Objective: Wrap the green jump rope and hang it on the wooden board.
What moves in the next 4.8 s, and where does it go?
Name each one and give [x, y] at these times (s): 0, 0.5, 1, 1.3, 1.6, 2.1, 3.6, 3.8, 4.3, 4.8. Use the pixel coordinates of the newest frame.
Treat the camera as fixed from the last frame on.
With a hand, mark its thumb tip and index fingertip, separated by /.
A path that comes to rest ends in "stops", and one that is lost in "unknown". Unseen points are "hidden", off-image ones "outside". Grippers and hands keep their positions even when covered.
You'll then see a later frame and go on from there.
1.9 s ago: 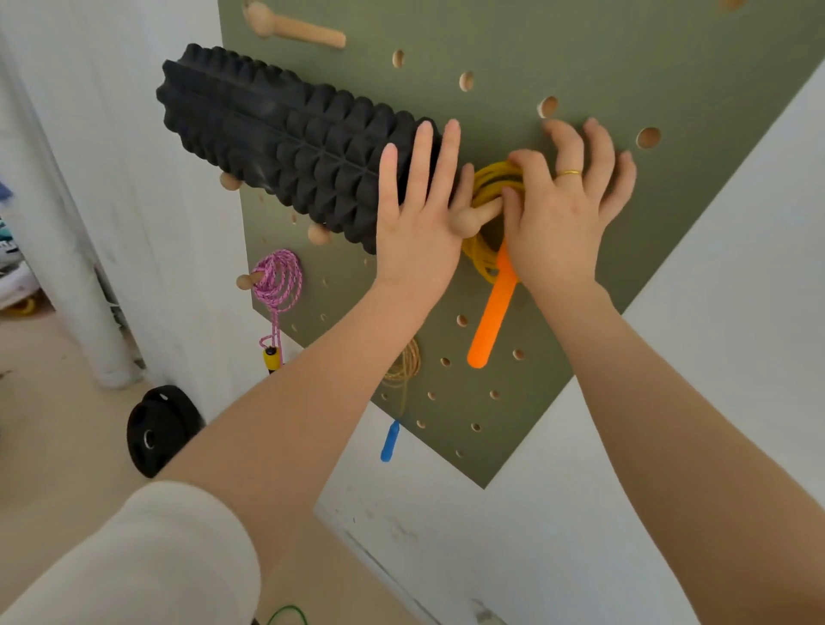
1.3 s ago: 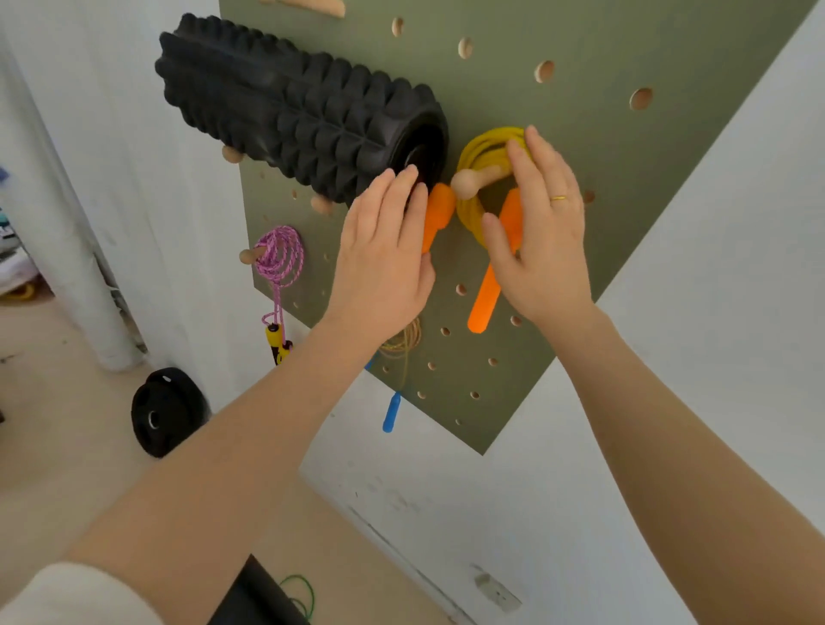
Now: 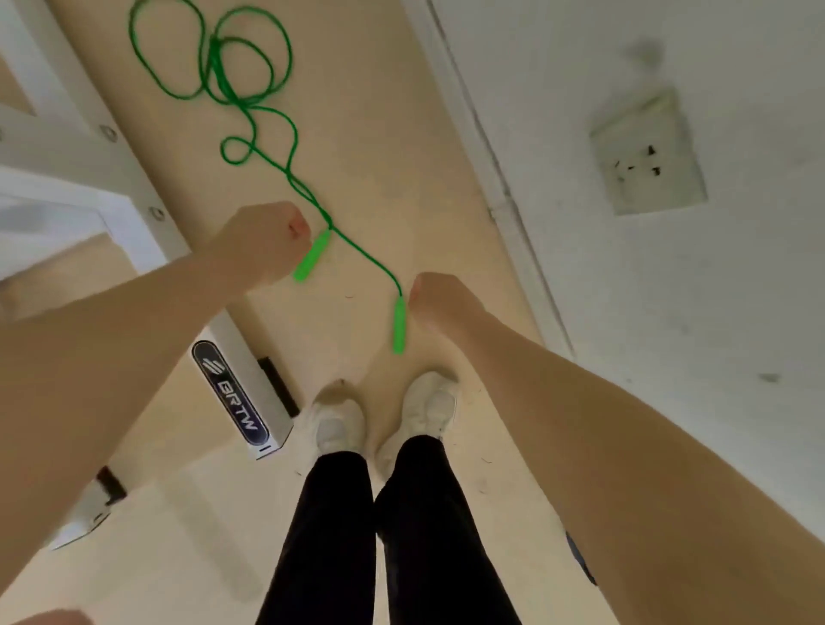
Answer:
green jump rope: [264, 142] [323, 212] [371, 171] [520, 191] hidden hidden hidden outside hidden hidden
left hand: [301, 229]/[303, 233] [311, 281]/[315, 283] [432, 25]/[486, 130] unknown
right hand: [427, 301]/[421, 297] [384, 304]/[390, 309] [405, 249]/[385, 185] unknown

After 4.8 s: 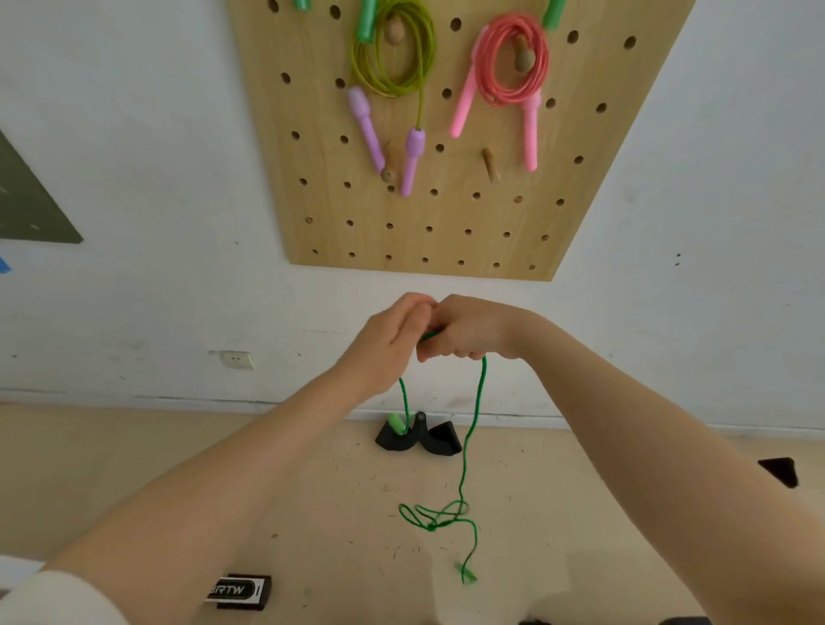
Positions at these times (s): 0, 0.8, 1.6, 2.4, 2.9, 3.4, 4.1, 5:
green jump rope: [458, 438] [378, 377] [464, 464] [496, 423] [525, 428] [548, 477] [452, 402] [416, 399]
left hand: [423, 303]/[439, 304] [165, 245]/[192, 240] [428, 363]/[430, 387] [478, 344]/[505, 322] [474, 357]/[500, 401] [517, 397]/[544, 436] [410, 347]/[420, 312] [404, 324]/[416, 366]
right hand: [422, 358]/[437, 359] [474, 310]/[472, 318] [440, 357]/[439, 363] [509, 431]/[534, 443] [561, 373]/[598, 369] [564, 350]/[598, 390] [533, 391]/[527, 405] [437, 348]/[434, 354]

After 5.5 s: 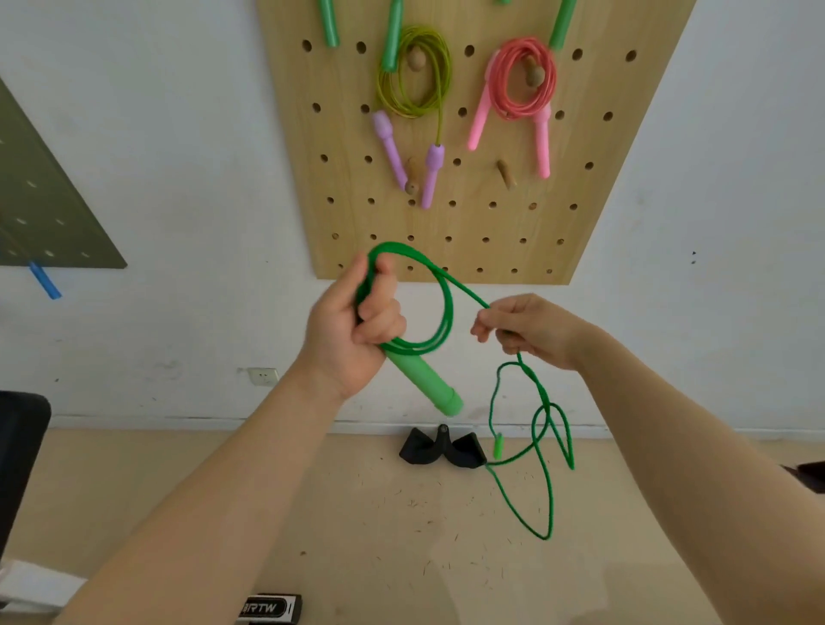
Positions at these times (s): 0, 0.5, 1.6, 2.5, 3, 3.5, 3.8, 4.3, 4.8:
green jump rope: [423, 322] [416, 408] [403, 332] [347, 315] [341, 317] [319, 332] [378, 350] [358, 351] [320, 314]
left hand: [369, 252]/[388, 273] [425, 300]/[428, 315] [382, 278]/[390, 308] [308, 287]/[326, 280] [294, 292]/[309, 288] [285, 310]/[289, 300] [353, 299]/[379, 306] [342, 298]/[368, 331] [270, 269]/[276, 280]
right hand: [476, 317]/[472, 334] [407, 373]/[407, 388] [466, 347]/[456, 327] [487, 303]/[470, 300] [476, 365]/[459, 391] [474, 396]/[461, 395] [452, 384]/[466, 368] [425, 310]/[420, 324] [422, 417]/[420, 419]

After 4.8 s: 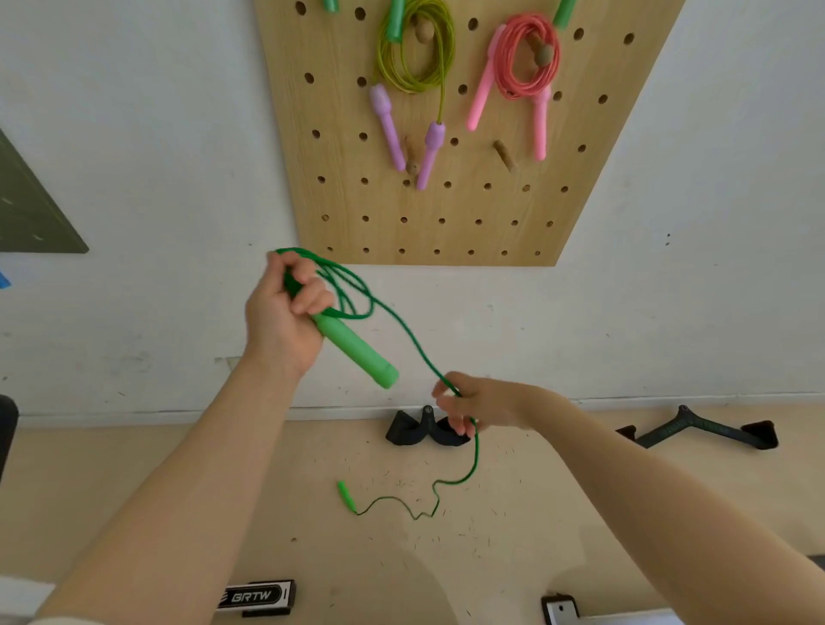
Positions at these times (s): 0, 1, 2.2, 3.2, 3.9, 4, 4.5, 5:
green jump rope: [338, 299] [468, 295] [398, 281] [451, 346] [517, 345] [518, 349] [503, 319] [357, 311]
left hand: [285, 251]/[297, 263] [461, 246]/[487, 268] [357, 204]/[381, 231] [448, 273]/[463, 312] [506, 329]/[483, 374] [506, 348]/[501, 379] [461, 267]/[491, 273] [359, 263]/[344, 245]
right hand: [439, 400]/[436, 402] [499, 340]/[481, 338] [423, 321]/[434, 338] [449, 291]/[420, 264] [511, 319]/[513, 325] [490, 308]/[533, 323] [492, 288]/[496, 299] [452, 376]/[442, 381]

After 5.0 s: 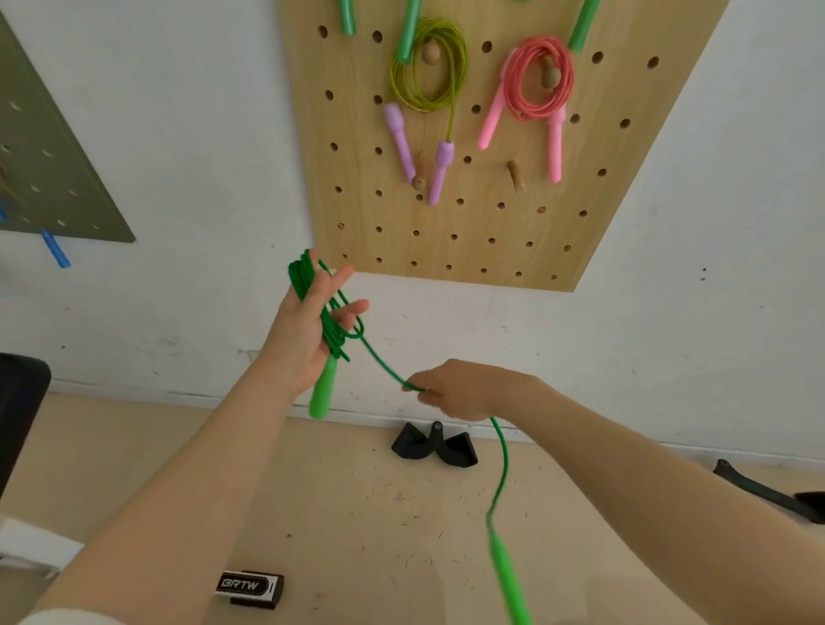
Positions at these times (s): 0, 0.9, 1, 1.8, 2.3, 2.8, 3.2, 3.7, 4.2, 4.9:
green jump rope: [329, 316] [397, 291] [387, 298] [374, 327] [407, 358] [388, 324] [410, 257] [430, 174] outside outside
left hand: [331, 270]/[324, 252] [389, 237]/[412, 222] [386, 229]/[403, 229] [343, 269]/[368, 283] [408, 261]/[417, 342] [399, 223]/[390, 290] [382, 192]/[400, 222] [455, 112]/[444, 135] outside outside
right hand: [418, 391]/[412, 395] [435, 342]/[428, 353] [430, 367]/[416, 364] [441, 352]/[434, 353] [421, 323]/[403, 281] [400, 271]/[389, 273] [440, 219]/[437, 226] [445, 120]/[461, 89] outside outside

